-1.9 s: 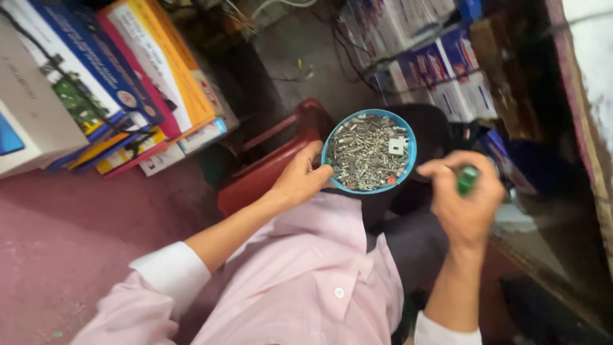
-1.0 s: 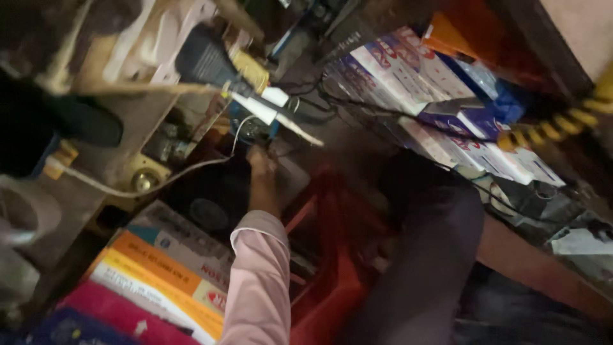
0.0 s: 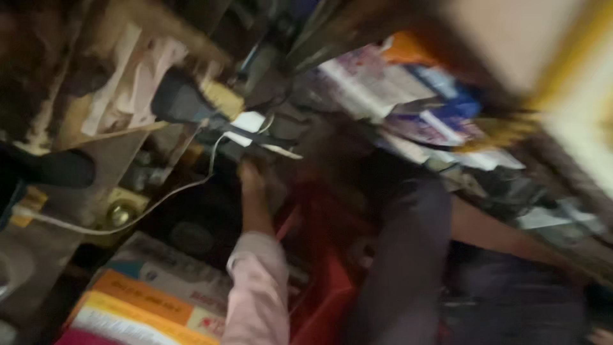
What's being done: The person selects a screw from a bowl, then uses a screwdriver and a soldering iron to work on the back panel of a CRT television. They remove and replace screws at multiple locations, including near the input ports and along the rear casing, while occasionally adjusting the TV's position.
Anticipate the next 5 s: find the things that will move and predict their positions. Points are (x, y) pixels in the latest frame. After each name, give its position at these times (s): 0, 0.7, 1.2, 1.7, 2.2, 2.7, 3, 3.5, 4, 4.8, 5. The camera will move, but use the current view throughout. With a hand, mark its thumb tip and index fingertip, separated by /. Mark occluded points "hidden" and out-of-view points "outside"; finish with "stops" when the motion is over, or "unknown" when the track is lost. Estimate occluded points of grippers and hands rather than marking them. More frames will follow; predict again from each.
left hand: (253, 151)/(250, 148) (399, 218)/(401, 208) (567, 305)/(585, 307) (555, 293)/(584, 293) (588, 298)/outside outside outside outside outside outside outside

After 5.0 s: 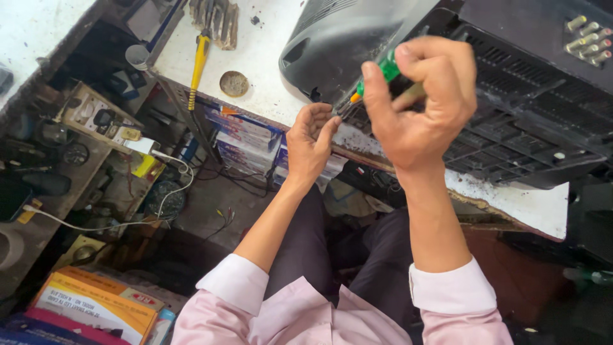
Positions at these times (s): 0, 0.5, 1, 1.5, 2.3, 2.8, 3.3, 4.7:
green-handled screwdriver: (370, 83) (367, 94) (366, 90) (364, 94) (363, 89) (367, 97) (366, 95) (269, 84)
yellow soldering iron: (201, 48) (201, 48) (201, 48) (201, 48) (201, 48) (201, 48) (201, 48) (214, 83)
left hand: (337, 119)/(329, 109) (336, 121)/(333, 116) (337, 125)/(335, 118) (336, 127)/(334, 118) (336, 124)/(335, 118) (335, 125)/(335, 119) (322, 135)/(322, 123) (220, 128)/(212, 127)
right hand: (374, 65)/(403, 71) (380, 60)/(409, 77) (371, 65)/(410, 81) (377, 60)/(405, 74) (369, 72)/(400, 75) (378, 71)/(406, 80) (376, 78)/(403, 66) (257, 133)/(266, 109)

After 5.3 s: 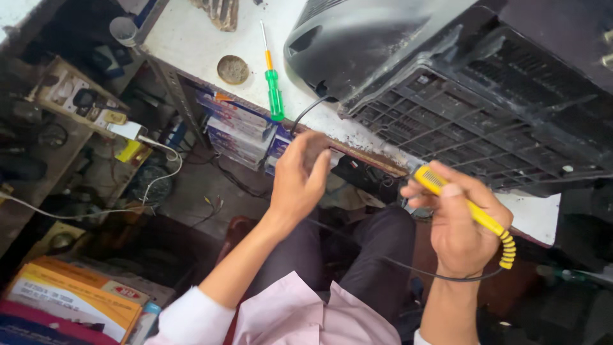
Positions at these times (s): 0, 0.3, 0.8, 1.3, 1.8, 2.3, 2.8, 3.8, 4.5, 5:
yellow soldering iron: (439, 184) (414, 173) (407, 157) (404, 131) (410, 118) (415, 108) (418, 109) (411, 106) (406, 101) (415, 107)
left hand: (328, 153)/(325, 136) (338, 121)/(338, 110) (342, 117)/(341, 113) (340, 117)/(341, 114) (339, 117)/(340, 112) (339, 116)/(339, 113) (339, 117)/(339, 113) (339, 116)/(337, 111) (341, 113)/(339, 105) (341, 119)/(340, 112)
right hand: (448, 187)/(437, 168) (416, 165)/(417, 158) (406, 143)/(409, 141) (397, 128)/(395, 119) (394, 112)/(396, 112) (396, 101)/(396, 108) (397, 104)/(395, 109) (394, 102)/(396, 103) (387, 94)/(389, 93) (394, 97)/(396, 106)

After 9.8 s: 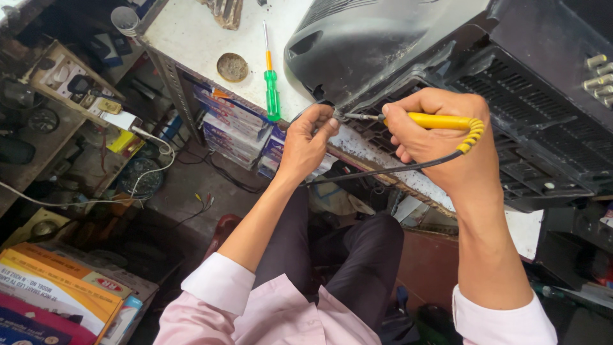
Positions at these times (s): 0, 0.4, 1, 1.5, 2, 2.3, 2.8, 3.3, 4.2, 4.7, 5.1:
yellow soldering iron: (408, 119) (409, 118) (410, 119) (403, 115) (403, 95) (395, 96) (386, 94) (383, 94) (385, 96) (390, 99) (389, 99)
right hand: (388, 107)/(388, 116) (389, 106)/(389, 114) (390, 105)/(389, 114) (382, 103)/(390, 106) (389, 95)/(402, 97) (396, 93)/(399, 97) (377, 88)/(382, 93) (371, 84)/(378, 88) (371, 81)/(379, 93) (378, 79)/(388, 98) (379, 79)/(388, 98)

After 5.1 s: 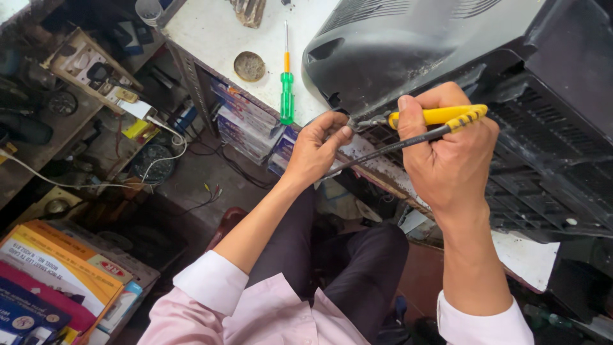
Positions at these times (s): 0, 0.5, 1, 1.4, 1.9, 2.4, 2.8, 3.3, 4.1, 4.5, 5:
yellow soldering iron: (415, 119) (417, 121) (418, 121) (413, 114) (412, 111) (412, 112) (417, 118) (408, 116) (411, 117) (415, 127) (266, 148)
left hand: (349, 130)/(349, 125) (348, 128)/(349, 124) (346, 128)/(346, 124) (350, 124)/(350, 116) (350, 123)/(349, 116) (349, 124)/(349, 118) (347, 128)/(347, 123) (345, 127)/(345, 121) (344, 126)/(345, 121) (328, 130)/(335, 121) (270, 172)/(281, 164)
right hand: (406, 97)/(413, 118) (407, 100)/(414, 120) (407, 105)/(413, 121) (405, 97)/(412, 105) (402, 97)/(409, 105) (401, 96)/(408, 105) (406, 102)/(412, 118) (395, 99)/(404, 113) (402, 100)/(407, 112) (408, 109)/(413, 120) (258, 179)/(274, 144)

